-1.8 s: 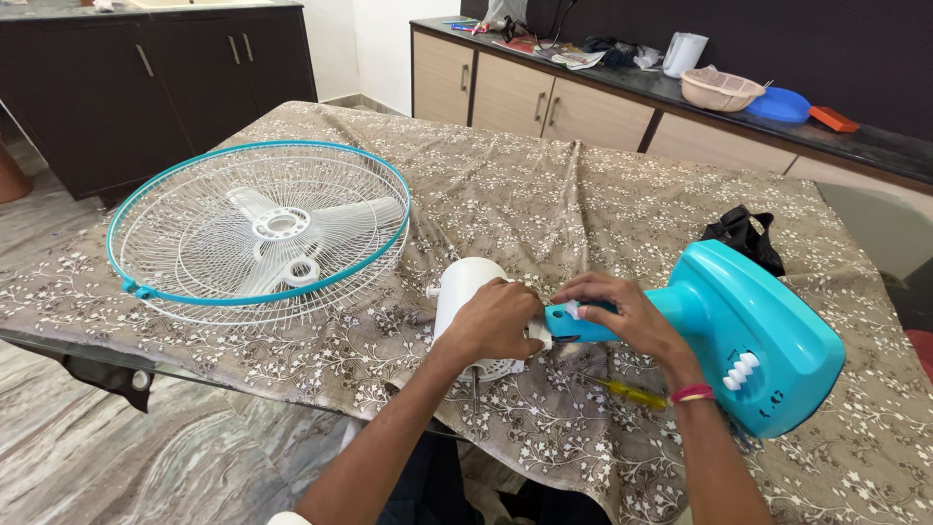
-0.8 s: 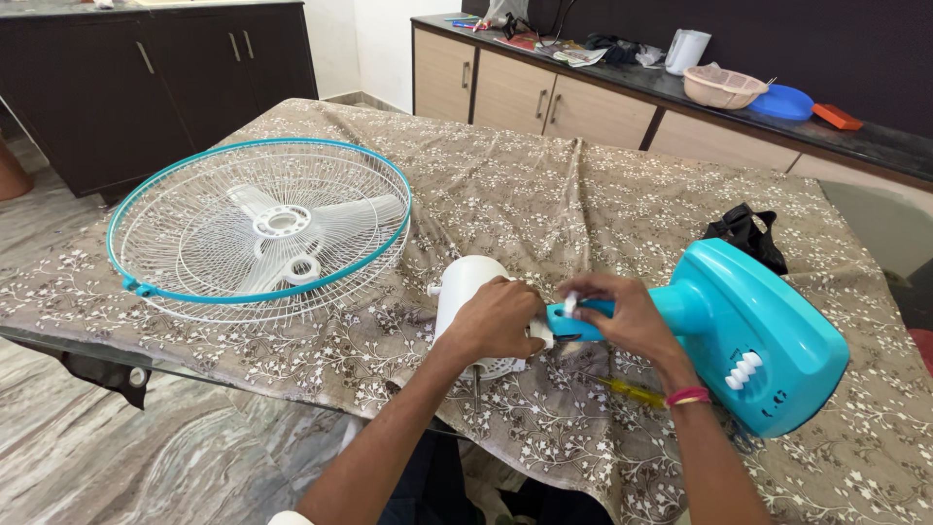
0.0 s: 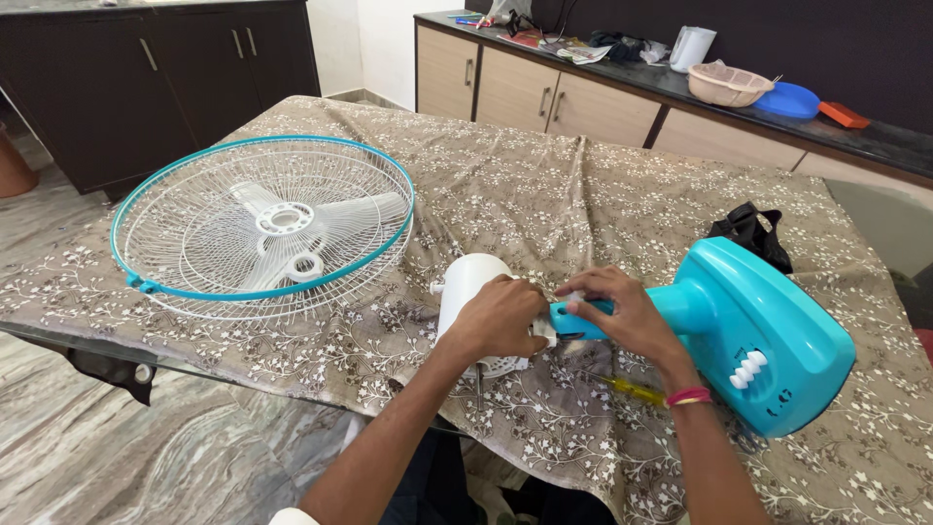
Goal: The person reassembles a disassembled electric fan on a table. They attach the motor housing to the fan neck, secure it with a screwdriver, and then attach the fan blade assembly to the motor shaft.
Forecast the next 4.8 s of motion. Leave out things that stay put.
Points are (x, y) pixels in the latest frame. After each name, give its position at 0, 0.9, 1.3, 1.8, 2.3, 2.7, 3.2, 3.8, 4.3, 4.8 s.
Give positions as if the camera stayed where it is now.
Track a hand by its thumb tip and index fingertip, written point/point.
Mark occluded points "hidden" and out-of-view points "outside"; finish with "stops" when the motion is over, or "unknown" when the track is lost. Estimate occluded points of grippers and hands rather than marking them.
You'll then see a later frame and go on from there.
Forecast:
left hand: (538, 346)/(536, 322) (534, 352)/(567, 295) (538, 352)/(573, 298) (537, 352)/(569, 298) (534, 348)/(577, 300) (538, 348)/(572, 298) (538, 351)/(580, 293) (534, 349)/(570, 297) stops
right hand: (571, 304)/(562, 293) (566, 327)/(569, 290) (571, 324)/(573, 290) (582, 305)/(573, 271) (554, 316)/(569, 268) (567, 296)/(572, 265) (570, 312)/(578, 294) (577, 319)/(576, 288) (561, 310)/(572, 288) (553, 307)/(562, 268)

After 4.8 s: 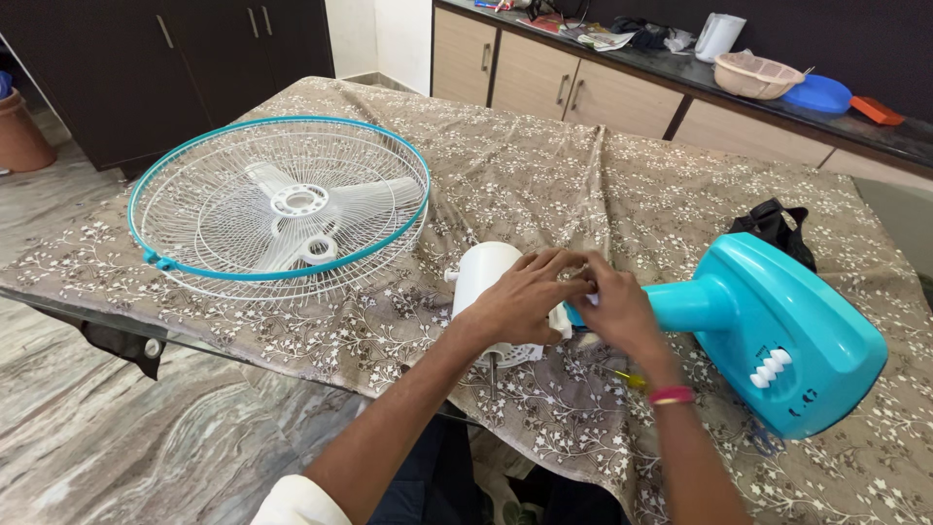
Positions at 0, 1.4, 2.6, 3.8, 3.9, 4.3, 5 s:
left hand: (551, 339)/(591, 287) (552, 337)/(590, 285) (551, 342)/(596, 288) (557, 342)/(579, 297) (557, 343)/(577, 297) (556, 343)/(580, 286) (556, 342)/(575, 301)
right hand: (571, 298)/(581, 258) (573, 297)/(573, 265) (602, 311)/(582, 268) (597, 307)/(590, 267) (591, 308)/(589, 271) (600, 277)/(594, 271) (604, 281)/(598, 273)

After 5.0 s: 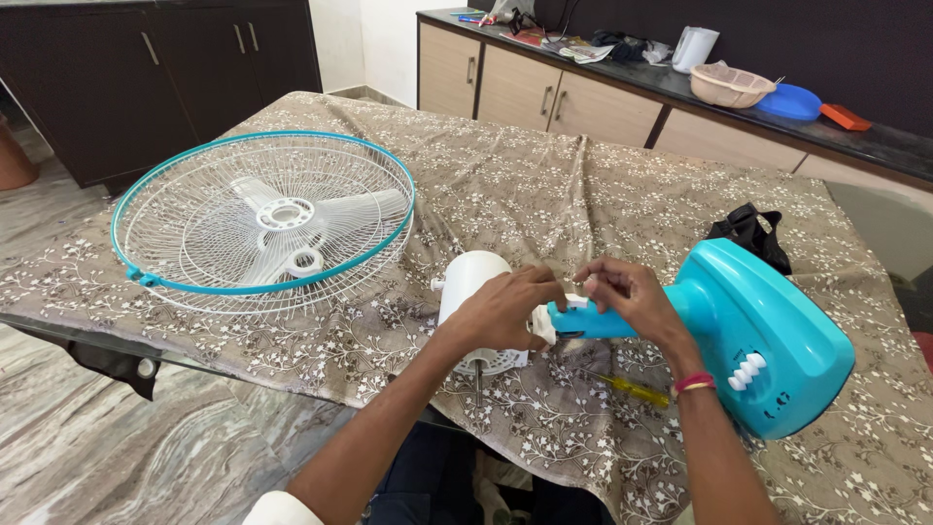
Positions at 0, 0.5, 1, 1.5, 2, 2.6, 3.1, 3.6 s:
teal fan stand with white motor housing: (678, 305) (678, 304) (679, 309) (677, 307) (685, 310) (707, 294) (681, 311) (699, 298)
small white wing knob: (576, 299) (576, 300) (571, 302) (571, 302) (583, 290) (612, 262) (590, 260) (584, 261)
left hand: (540, 351)/(557, 309) (530, 362)/(561, 282) (513, 274)/(508, 255) (463, 368)/(444, 271) (480, 320)/(456, 266) (503, 238)/(482, 261) (477, 222)/(476, 254) (466, 249)/(456, 247)
right hand: (585, 288)/(579, 281) (577, 311)/(575, 289) (605, 269)/(604, 293) (598, 345)/(587, 292) (597, 339)/(597, 287) (607, 313)/(626, 270) (619, 313)/(595, 271) (589, 311)/(596, 263)

